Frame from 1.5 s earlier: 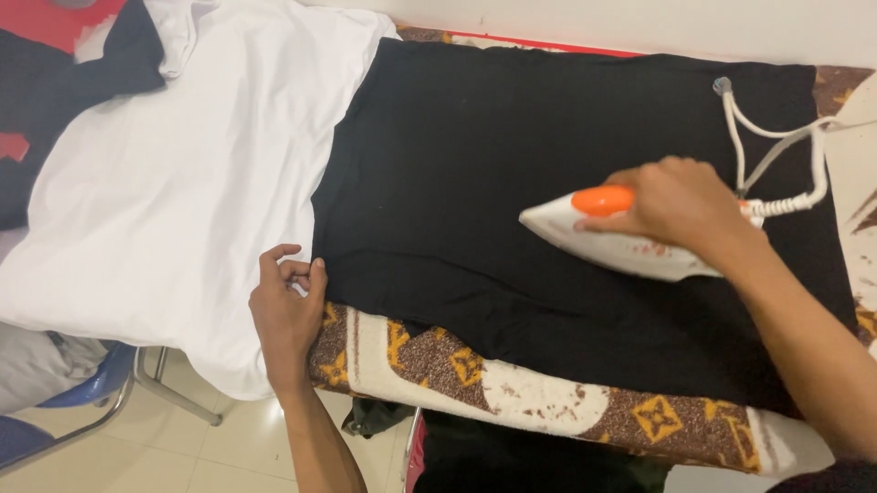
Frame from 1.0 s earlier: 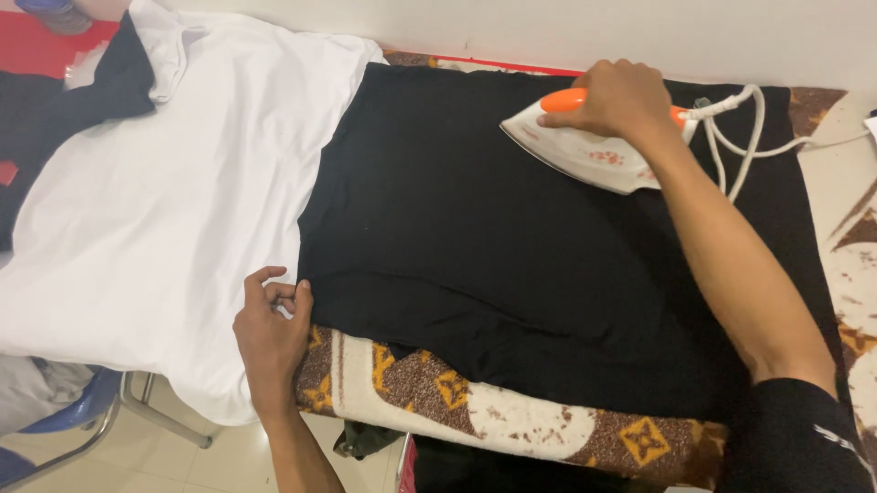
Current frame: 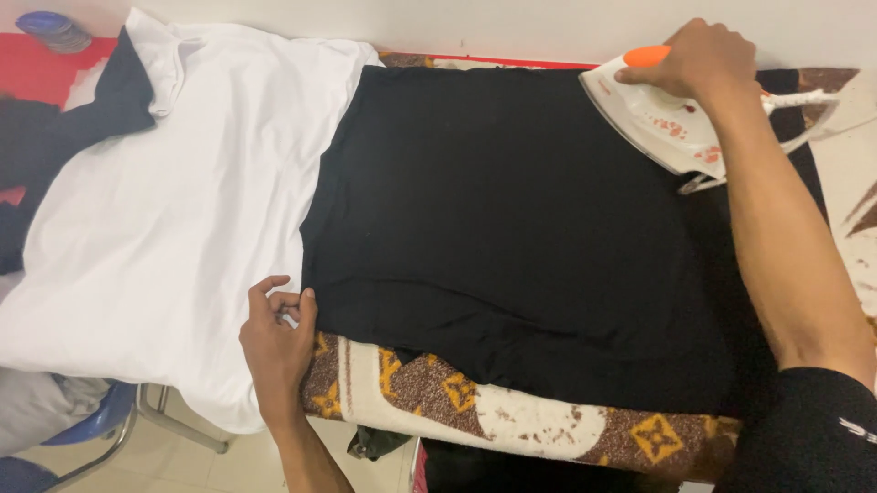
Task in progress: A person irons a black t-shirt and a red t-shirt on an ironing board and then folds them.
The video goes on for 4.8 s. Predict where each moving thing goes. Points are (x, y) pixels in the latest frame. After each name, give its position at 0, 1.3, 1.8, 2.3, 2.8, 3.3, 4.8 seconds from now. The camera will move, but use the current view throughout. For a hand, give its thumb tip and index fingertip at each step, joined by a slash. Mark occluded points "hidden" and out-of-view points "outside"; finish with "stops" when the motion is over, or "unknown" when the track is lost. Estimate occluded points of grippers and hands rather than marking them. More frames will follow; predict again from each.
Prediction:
white and orange iron: (671, 116) (760, 219) (752, 234) (714, 330) (654, 293) (641, 255) (619, 341)
left hand: (308, 297)/(287, 281) (306, 300)/(283, 287) (326, 306)/(284, 279) (329, 319)/(293, 283) (353, 322)/(278, 295) (462, 374)/(476, 355) (463, 385)/(463, 371)
right hand: (621, 77)/(680, 76) (709, 202)/(755, 178) (713, 238)/(741, 208) (672, 343)/(689, 302) (605, 310)/(627, 266) (581, 239)/(619, 222) (574, 383)/(581, 337)

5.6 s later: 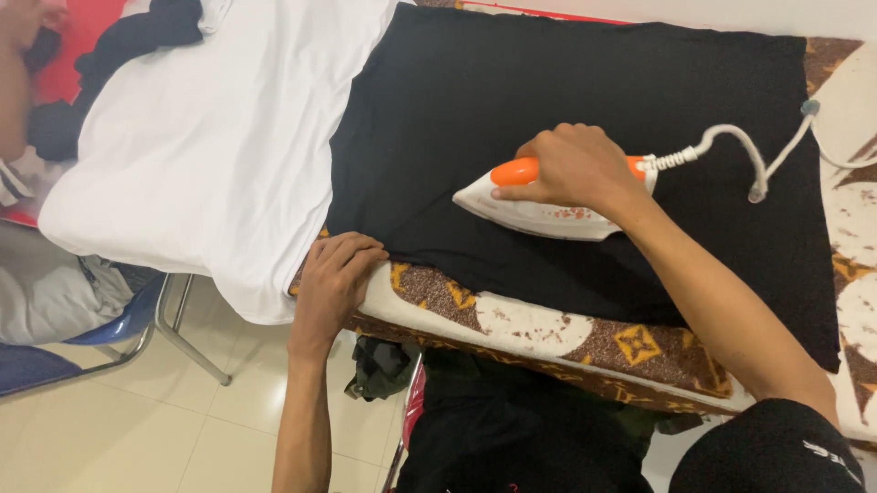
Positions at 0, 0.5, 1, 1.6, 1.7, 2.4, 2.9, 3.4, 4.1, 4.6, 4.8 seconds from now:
white and orange iron: (551, 199) (492, 181) (427, 170) (403, 164) (411, 165) (474, 192) (519, 193) (403, 146) (428, 103) (393, 138) (406, 143)
left hand: (377, 256)/(389, 254) (334, 236)/(338, 221) (325, 216)/(318, 213) (315, 223)/(306, 221) stops
right hand: (496, 193)/(527, 174) (438, 178)/(469, 154) (373, 190)/(398, 158) (351, 172)/(377, 131) (364, 192)/(384, 161) (421, 184)/(452, 164) (467, 190)/(498, 168) (346, 146)/(378, 105) (373, 95)/(405, 57) (339, 150)/(360, 102) (371, 179)/(379, 135)

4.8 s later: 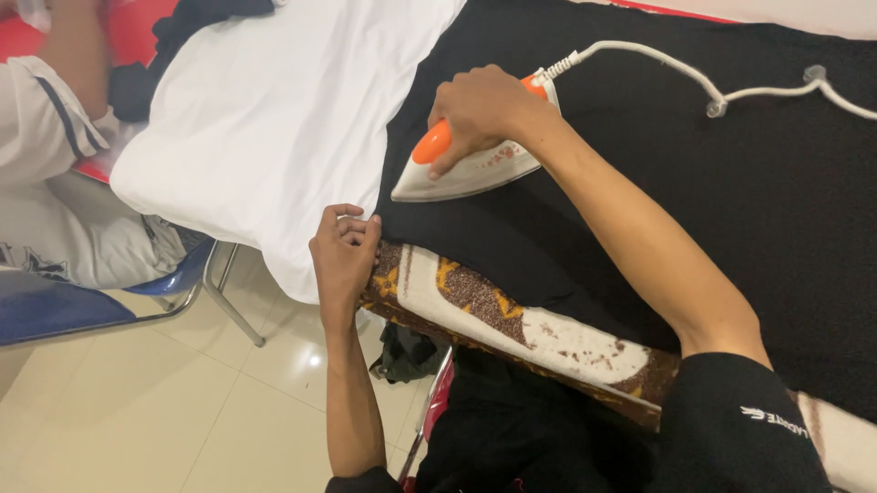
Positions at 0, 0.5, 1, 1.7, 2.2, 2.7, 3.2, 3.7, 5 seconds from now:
white and orange iron: (477, 148) (567, 152) (697, 319) (714, 322) (843, 228) (828, 354) outside outside outside
left hand: (376, 222)/(363, 216) (384, 225)/(368, 218) (378, 226)/(364, 221) (376, 228)/(363, 224) (372, 226)/(358, 220) (363, 229)/(355, 228) (594, 297)/(597, 277) outside (723, 430)/(746, 392)
right hand: (436, 180)/(449, 134) (527, 170)/(546, 129) (652, 365)/(654, 324) (664, 356)/(671, 316) (789, 220)/(840, 191) (776, 363)/(788, 318) (823, 291)/(876, 267) (840, 285)/outside (852, 448)/outside

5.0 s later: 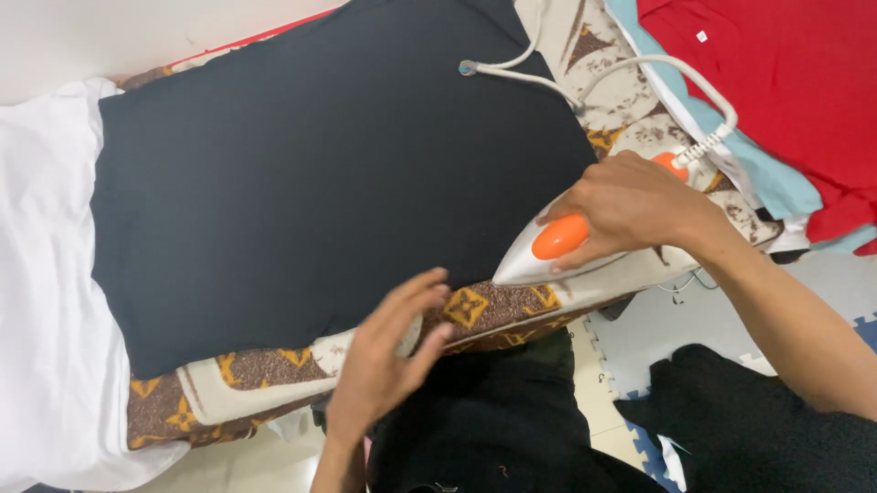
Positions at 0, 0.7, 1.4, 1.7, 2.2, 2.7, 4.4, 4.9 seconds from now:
white and orange iron: (586, 230) (518, 176) (514, 7) (489, 5) outside outside (448, 1) hidden
black t-shirt: (336, 178) (336, 178) (336, 178) (336, 178) (336, 178) (336, 178) (329, 199) (318, 195)
left hand: (453, 333)/(448, 295) (337, 302)/(317, 274) (341, 309)/(323, 279) (337, 307)/(319, 278) (341, 312)/(323, 283) (337, 315)/(319, 288) (108, 355)/(74, 353) (109, 352)/(77, 318)
right hand: (559, 272)/(556, 218) (469, 176)/(507, 139) outside outside outside outside unknown

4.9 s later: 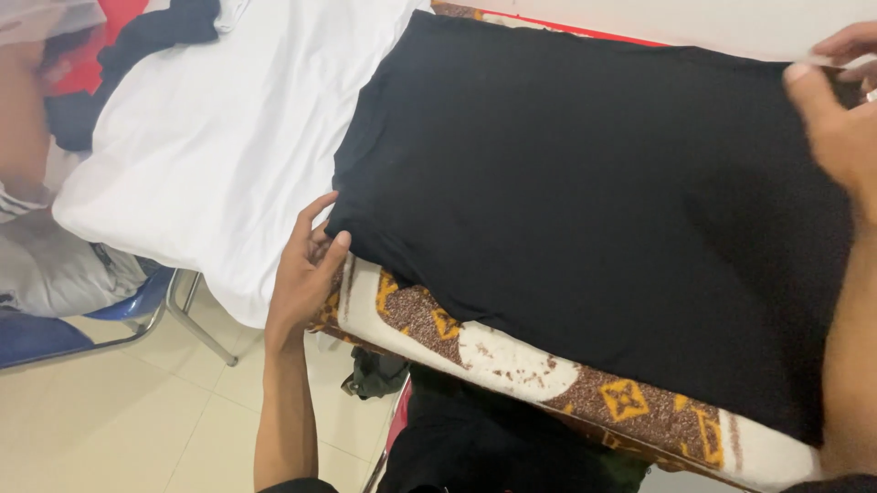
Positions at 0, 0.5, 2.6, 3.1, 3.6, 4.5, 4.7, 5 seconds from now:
black t-shirt: (589, 212) (579, 219) hidden (258, 157) (251, 176) (508, 94) stops
left hand: (347, 240)/(338, 196) (351, 257)/(324, 271) unknown
right hand: (806, 69)/(821, 46) (549, 104)/(543, 70) unknown

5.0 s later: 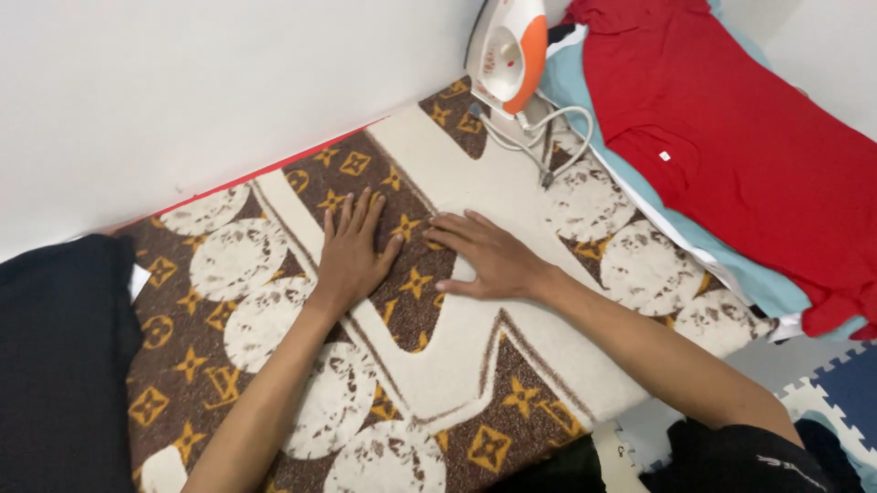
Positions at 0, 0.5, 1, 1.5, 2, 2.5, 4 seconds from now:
red t-shirt: (733, 144) (733, 144) (733, 144) (733, 144) (769, 163) (770, 151) (450, 241)
left hand: (402, 239)/(383, 199) (407, 228)/(389, 193) (407, 229)/(387, 190) (497, 205)/(499, 176) (631, 117)/(610, 113) (622, 113)/(627, 120) (103, 271)/(120, 269)
right hand: (437, 284)/(429, 235) (493, 209)/(486, 194) (698, 225)/(742, 172) (730, 247)/(763, 221) (736, 259)/(756, 242) (790, 240)/(809, 234) (392, 332)/(367, 310)

